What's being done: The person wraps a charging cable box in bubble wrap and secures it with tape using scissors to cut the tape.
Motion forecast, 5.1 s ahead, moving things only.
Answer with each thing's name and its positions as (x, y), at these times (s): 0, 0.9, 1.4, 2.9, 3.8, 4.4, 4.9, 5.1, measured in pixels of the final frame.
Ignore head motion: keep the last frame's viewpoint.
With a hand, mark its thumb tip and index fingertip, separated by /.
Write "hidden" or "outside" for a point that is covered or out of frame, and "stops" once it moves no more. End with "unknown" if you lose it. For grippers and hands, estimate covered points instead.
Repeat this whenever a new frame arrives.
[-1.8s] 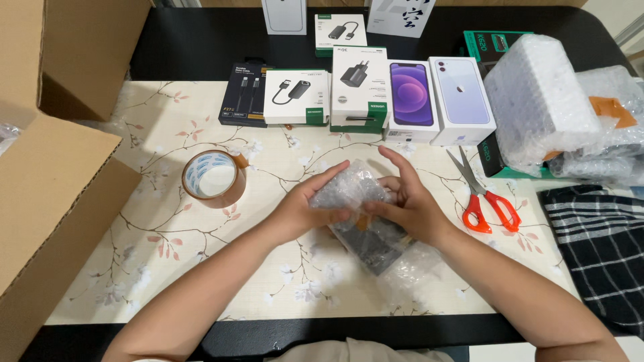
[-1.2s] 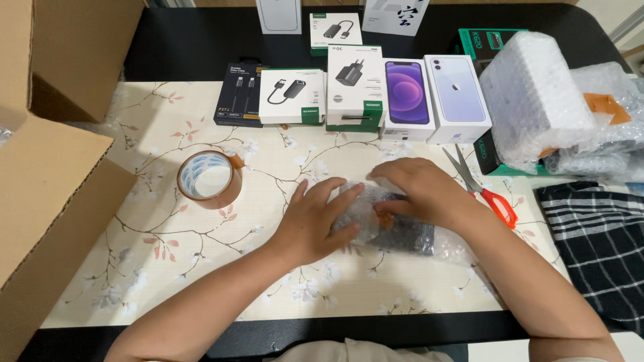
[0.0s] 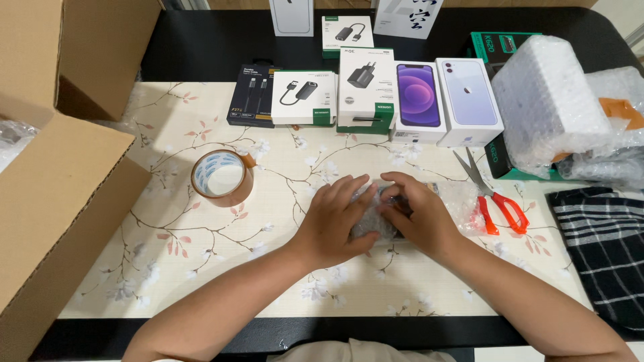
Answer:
roll of brown packing tape: (222, 177) (222, 177) (237, 181) (333, 176) (317, 164) (317, 170) stops
red-handled scissors: (489, 196) (489, 196) (489, 196) (489, 196) (489, 196) (488, 193) (536, 190) (497, 168)
left hand: (374, 235)/(376, 189) outside/(241, 308) (252, 155)/(248, 151) (313, 132)/(322, 133) (303, 128)/(308, 130) (306, 138)/(310, 143) (305, 138)/(309, 140) (305, 137)/(311, 135)
right hand: (382, 212)/(382, 178) (367, 226)/(368, 209) (372, 220)/(369, 207) (364, 222)/(343, 193) (508, 202)/(515, 203) (486, 214)/(509, 209) (543, 223)/(570, 209) (516, 210)/(520, 160)

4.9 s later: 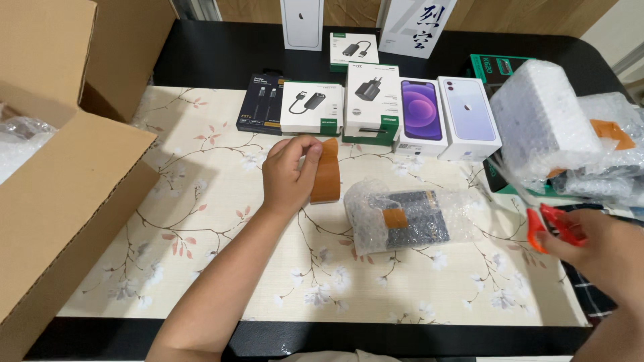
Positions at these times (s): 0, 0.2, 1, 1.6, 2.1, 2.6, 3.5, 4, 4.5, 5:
roll of brown packing tape: (324, 178) (324, 179) (325, 181) (324, 180) (322, 170) (325, 168) (298, 157) (320, 162) (302, 152) (302, 152)
red-handled scissors: (533, 205) (498, 182) (380, 153) (379, 152) (391, 152) (506, 221) (495, 226) (505, 230) stops
cut piece of brown tape: hidden hidden hidden hidden (307, 132) (332, 162) (301, 154) (339, 184) (358, 183) (375, 217)
left hand: (316, 146)/(319, 149) (316, 145)/(321, 143) (318, 146)/(318, 145) (318, 147)/(318, 144) (288, 132)/(314, 130) (320, 160)/(325, 137) (286, 158)/(298, 129) (331, 188)/(334, 137) (342, 183)/(376, 180) (366, 221)/(372, 186)
right hand: (539, 237)/(565, 225) (515, 223)/(519, 176) (399, 176)/(391, 147) (402, 167)/(393, 148) (410, 183)/(408, 139) (512, 241)/(531, 240) (484, 228)/(492, 223) (380, 244)/(380, 225) (382, 230)/(377, 215) (383, 227)/(386, 224)

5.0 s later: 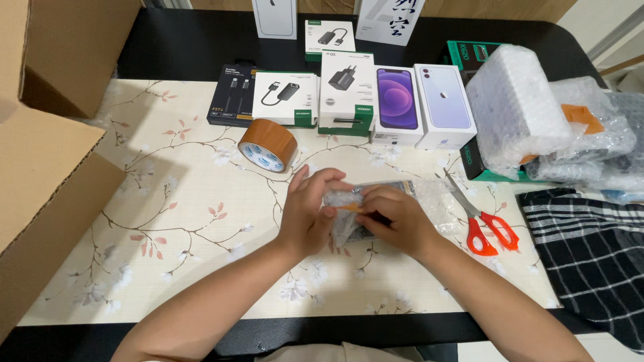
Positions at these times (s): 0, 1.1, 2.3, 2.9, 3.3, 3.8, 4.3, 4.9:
cut piece of brown tape: (348, 208) (404, 174) (387, 180) (392, 173) (369, 184) (401, 164) (365, 193) hidden
left hand: (333, 213)/(344, 177) (368, 219)/(357, 207) (354, 223)/(368, 199) (364, 213)/(361, 206) (367, 211)/(364, 205) (363, 210)/(366, 198) (363, 211)/(364, 208) (369, 227)/(361, 213)
right hand: (358, 218)/(361, 214) (418, 171)/(416, 179) (399, 177)/(400, 180) (399, 176)/(404, 177) (368, 196)/(371, 189) (411, 166)/(408, 168) (366, 204)/(367, 197) (367, 212)/(367, 205)

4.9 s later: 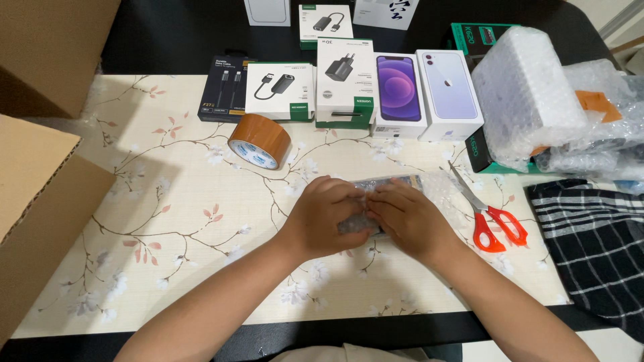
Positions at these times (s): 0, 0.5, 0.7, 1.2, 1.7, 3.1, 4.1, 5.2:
bubble-wrapped black cable box: (382, 204) (383, 204) (383, 204) (383, 203) (387, 203) (369, 231) (373, 244) (377, 240)
left hand: (372, 226)/(363, 211) (372, 228)/(364, 213) (370, 230)/(361, 213) (373, 232)/(362, 210) (363, 236)/(366, 201) (346, 181)/(346, 173) (355, 200)/(370, 196) (277, 169)/(274, 100)
right hand: (369, 210)/(369, 203) (369, 230)/(368, 210) (375, 221)/(369, 204) (373, 226)/(371, 196) (371, 246)/(366, 199) (387, 195)/(384, 179) (387, 196)/(378, 196) (378, 195)/(375, 188)

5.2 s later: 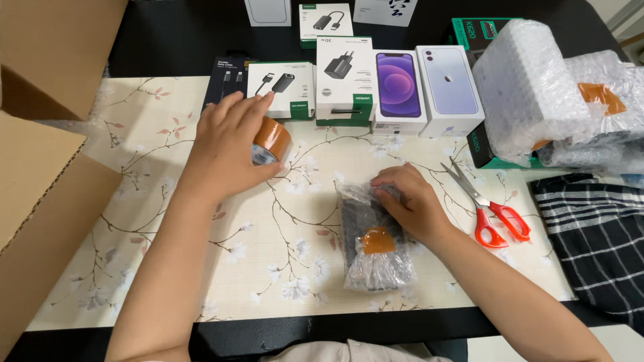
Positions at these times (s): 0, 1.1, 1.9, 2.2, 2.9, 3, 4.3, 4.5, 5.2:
roll of brown packing tape: (267, 142) (310, 159) (305, 165) (307, 169) (312, 193) (310, 195) (320, 223) (317, 205) (312, 202)
red-handled scissors: (485, 205) (485, 205) (485, 205) (485, 205) (485, 205) (485, 205) (485, 205) (479, 203) (439, 188)
left hand: (275, 167)/(271, 99) (333, 171)/(335, 166) (333, 172)/(328, 170) (330, 167)/(325, 175) (339, 198)/(331, 172) (337, 203)/(327, 177) (330, 194)/(322, 205) (316, 184)/(315, 196) (316, 176)/(313, 187)
right hand: (376, 191)/(373, 185) (347, 165)/(349, 160) (344, 175)/(363, 165) (354, 180)/(369, 174) (357, 173)/(359, 131) (356, 176)/(355, 126) (483, 202)/(489, 188) (489, 221)/(499, 207) (459, 226)/(459, 176)

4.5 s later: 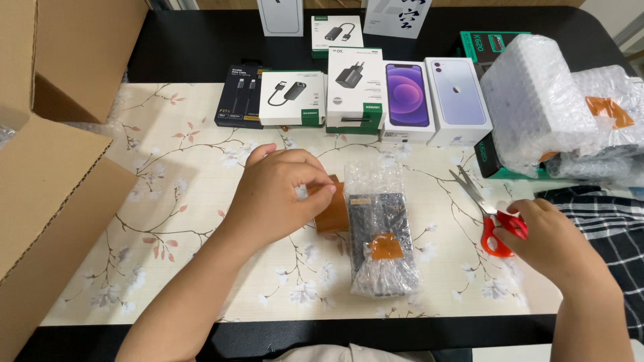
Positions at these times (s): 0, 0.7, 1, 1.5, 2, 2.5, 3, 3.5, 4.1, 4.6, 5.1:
bubble-wrapped black cable box: (380, 236) (380, 236) (380, 236) (380, 236) (380, 236) (380, 236) (380, 236) (383, 240) (376, 245) (359, 240) (359, 239)
roll of brown packing tape: (330, 208) (326, 205) (326, 208) (325, 208) (325, 209) (277, 169) (246, 171) (250, 179) stops
red-handled scissors: (489, 210) (449, 195) (401, 190) (384, 185) (385, 182) (452, 173) (472, 193) stops
cut piece of brown tape: (384, 242) (384, 242) (384, 242) (384, 242) (384, 242) (384, 242) (384, 242) (386, 243) (375, 254) (359, 246) (360, 246)
cut piece of brown tape: hidden hidden hidden hidden (292, 108) (275, 96) (277, 118) (329, 145) (334, 152) (331, 144) (337, 142)
left hand: (330, 188)/(328, 200) (330, 180)/(326, 190) (333, 180)/(325, 190) (334, 179)/(326, 190) (336, 170)/(286, 98) (277, 181)/(272, 96) (261, 183)/(270, 120) (354, 186)/(325, 144) (360, 200)/(328, 158) (349, 191)/(321, 146) (358, 178)/(330, 146)
right hand: (498, 229)/(508, 215) (469, 233)/(469, 183) (426, 222)/(420, 182) (412, 212)/(404, 180) (406, 208)/(399, 175) (461, 196)/(483, 196) (485, 214)/(503, 212) (402, 193)/(404, 199) (379, 194)/(376, 185) (384, 184)/(365, 188) (364, 210)/(366, 197)

